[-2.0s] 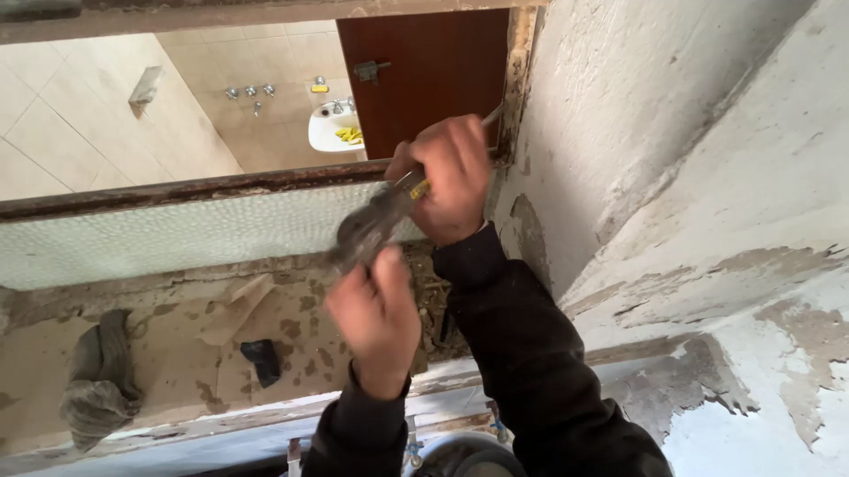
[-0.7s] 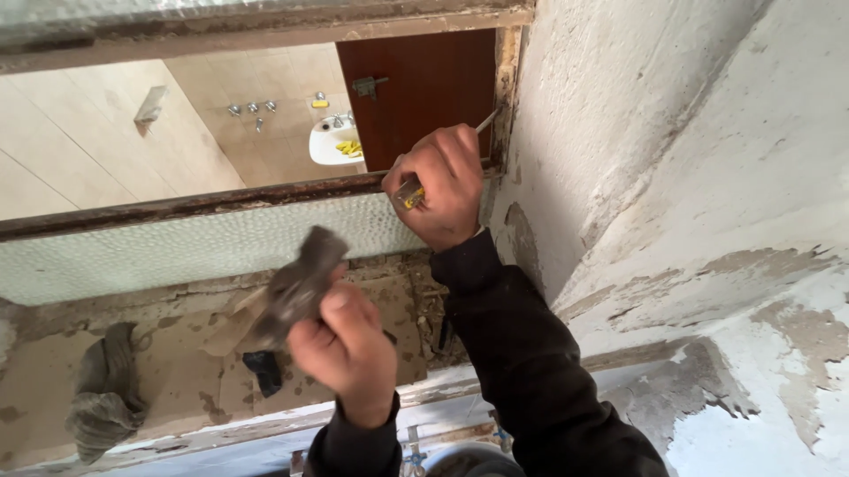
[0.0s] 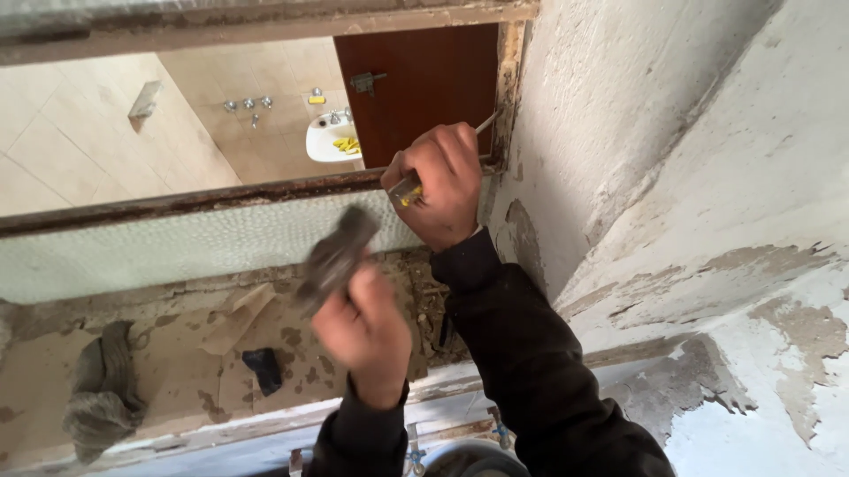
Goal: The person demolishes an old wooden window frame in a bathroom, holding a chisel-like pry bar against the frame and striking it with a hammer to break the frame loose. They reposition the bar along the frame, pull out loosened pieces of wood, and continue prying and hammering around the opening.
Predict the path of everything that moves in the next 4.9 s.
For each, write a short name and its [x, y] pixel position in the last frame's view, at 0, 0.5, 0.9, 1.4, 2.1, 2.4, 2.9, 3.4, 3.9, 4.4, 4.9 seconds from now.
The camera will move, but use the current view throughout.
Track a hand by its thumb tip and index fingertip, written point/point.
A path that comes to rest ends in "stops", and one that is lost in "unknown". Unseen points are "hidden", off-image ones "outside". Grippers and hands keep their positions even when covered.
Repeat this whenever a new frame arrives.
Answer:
ball-peen hammer with dark handle: [340, 265] [292, 284] [338, 270] [345, 268] [318, 278] [335, 279] [364, 255] [323, 278] [292, 307] [279, 351] [275, 355]
chisel-like screwdriver with yellowish handle: [439, 164] [442, 169] [442, 173] [440, 174] [435, 176] [440, 177] [438, 177] [437, 178] [418, 190] [426, 136] [423, 142]
left hand: [365, 270]/[366, 248] [324, 281]/[334, 261] [364, 272]/[365, 256] [367, 278]/[369, 255] [347, 282]/[351, 260] [359, 282]/[362, 264] [385, 265]/[385, 254] [348, 282]/[354, 266] [316, 317]/[332, 298] [304, 361]/[318, 347] [303, 369]/[317, 362]
right hand: [394, 160]/[410, 176] [403, 159]/[414, 172] [401, 166]/[413, 175] [404, 168]/[414, 174] [401, 169]/[411, 176] [401, 172]/[413, 177] [373, 187]/[407, 185] [400, 173]/[410, 179] [367, 174]/[394, 202] [383, 119]/[401, 150] [377, 131]/[397, 152]

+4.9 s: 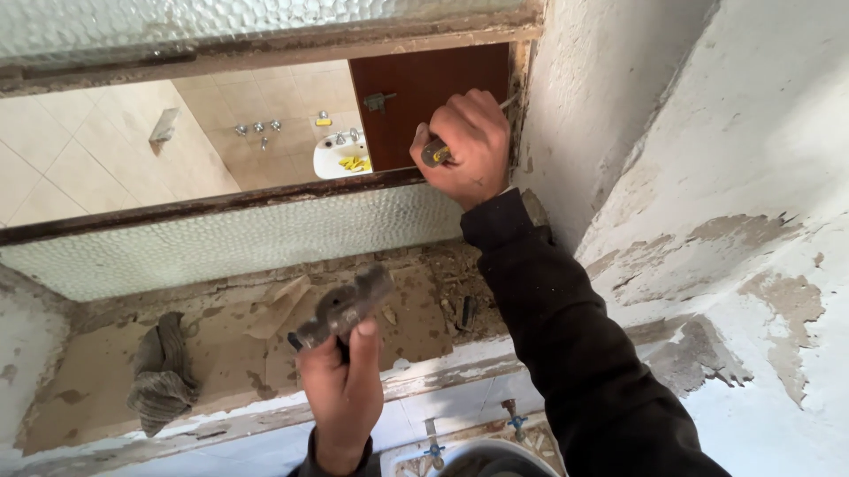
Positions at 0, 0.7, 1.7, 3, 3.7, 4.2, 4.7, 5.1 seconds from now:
ball-peen hammer with dark handle: [342, 314] [373, 227] [276, 265] [364, 222] [329, 243] [350, 233] [339, 238] [377, 193]
chisel-like screwdriver with yellowish handle: [467, 131] [473, 145] [447, 127] [450, 142] [452, 141] [448, 136] stops
left hand: [367, 324]/[377, 321] [397, 236]/[401, 218] [288, 258]/[306, 238] [379, 214]/[381, 203] [349, 221]/[352, 210] [356, 221]/[369, 223] [362, 215]/[373, 212] [373, 207]/[384, 201]
right hand: [428, 124]/[446, 139] [433, 136]/[452, 155] [391, 134]/[417, 137] [408, 142]/[426, 154] [410, 146]/[421, 150] [408, 143]/[419, 149] stops

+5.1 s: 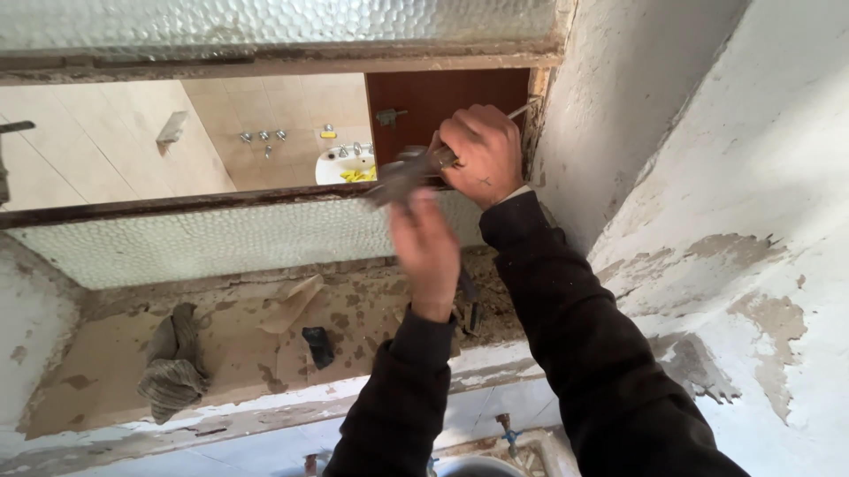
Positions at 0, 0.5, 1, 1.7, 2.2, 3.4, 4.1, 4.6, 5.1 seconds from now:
ball-peen hammer with dark handle: [409, 188] [346, 220] [337, 213] [384, 173] [324, 208] [344, 89] [289, 115] [287, 270] [179, 296]
chisel-like screwdriver with yellowish handle: [478, 138] [482, 121] [475, 114] [467, 105] [472, 108] [481, 75] [476, 76] [418, 161] [417, 140]
left hand: [405, 200]/[413, 196] [364, 207]/[365, 190] [371, 192]/[383, 182] [399, 185]/[401, 172] [375, 189]/[388, 182] [372, 121]/[385, 108] [333, 94]/[335, 79] [299, 264]/[314, 253] [180, 286]/[206, 263]
right hand: [438, 143]/[449, 146] [441, 117]/[461, 129] [434, 104]/[453, 110] [438, 93]/[454, 92] [457, 73]/[463, 78] [454, 72]/[474, 58] [453, 72]/[470, 63] [378, 176]/[361, 152] [385, 166]/[385, 146]

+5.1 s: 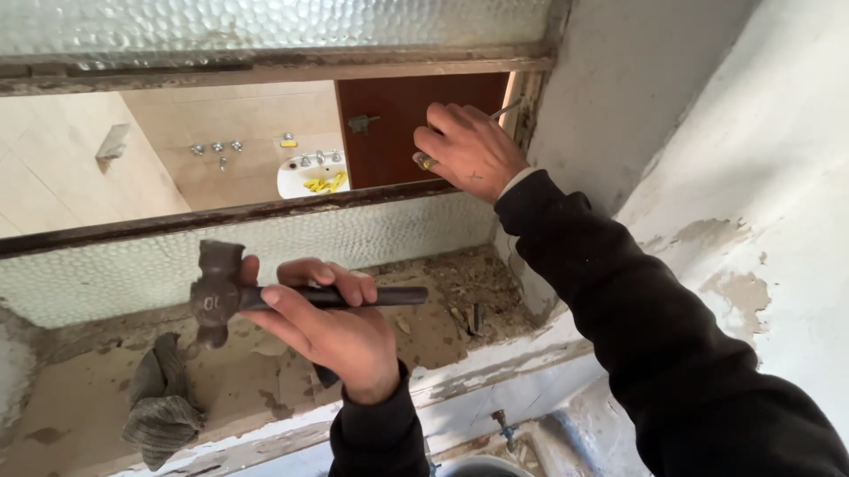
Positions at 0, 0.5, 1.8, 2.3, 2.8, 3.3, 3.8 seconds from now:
ball-peen hammer with dark handle: [272, 298] [435, 197] [422, 224] [377, 274] [412, 263] [397, 347] [439, 438]
chisel-like screwdriver with yellowish handle: [462, 136] [492, 139] [491, 151] [488, 155] [502, 139] [502, 171] [486, 171]
left hand: [275, 288]/[291, 264] [450, 205]/[443, 184] [435, 225]/[433, 216] [396, 260]/[399, 250] [432, 261]/[431, 249] [413, 346]/[419, 328] [453, 450]/[452, 428]
right hand: [429, 163]/[432, 144] [447, 166]/[464, 151] [458, 161]/[469, 155] [452, 167]/[468, 162] [464, 143]/[482, 145] [445, 202]/[440, 189] [463, 224]/[468, 199]

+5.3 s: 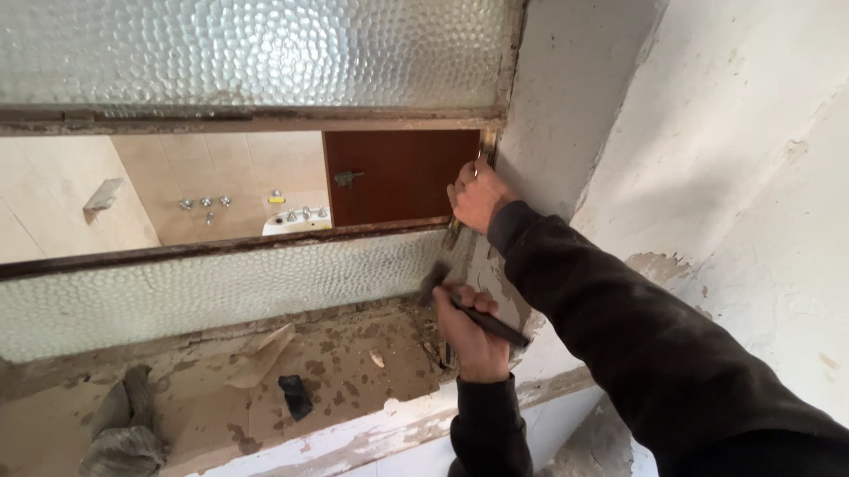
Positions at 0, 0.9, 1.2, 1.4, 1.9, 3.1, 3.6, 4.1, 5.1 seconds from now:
ball-peen hammer with dark handle: [462, 307] [469, 305] [472, 304] [477, 294] [469, 295] [479, 284] [477, 293] [468, 300] [484, 291]
chisel-like screwdriver with yellowish handle: [466, 201] [471, 200] [473, 200] [470, 201] [467, 198] [473, 196] [476, 195] stops
left hand: [442, 284]/[460, 284] [446, 289]/[469, 288] [452, 287]/[472, 286] [456, 279]/[477, 281] [431, 305]/[461, 298] [458, 270]/[480, 275] [444, 299]/[471, 296] [442, 304]/[466, 296] [461, 274]/[482, 276]
right hand: [471, 202]/[467, 181] [483, 201]/[483, 189] [485, 201]/[487, 192] [481, 202]/[483, 191] [477, 194]/[479, 185] [487, 195]/[490, 187] [483, 196]/[481, 181] stops

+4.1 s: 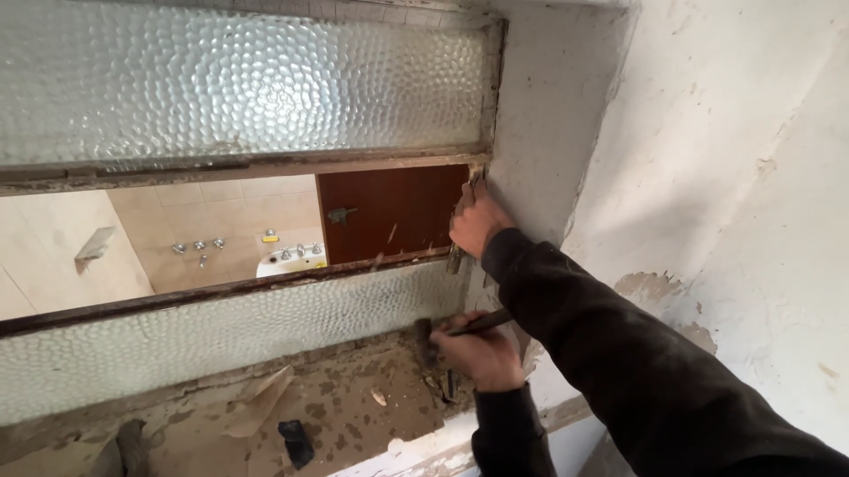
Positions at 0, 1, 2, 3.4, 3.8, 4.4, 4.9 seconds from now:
ball-peen hammer with dark handle: [458, 331] [472, 323] [478, 306] [475, 319] [466, 326] [482, 315] [477, 327]
left hand: [433, 337]/[455, 328] [450, 306]/[470, 308] [457, 307]/[480, 315] [452, 305]/[475, 307] [440, 333]/[462, 320] [457, 301]/[480, 303] [448, 308]/[473, 310]

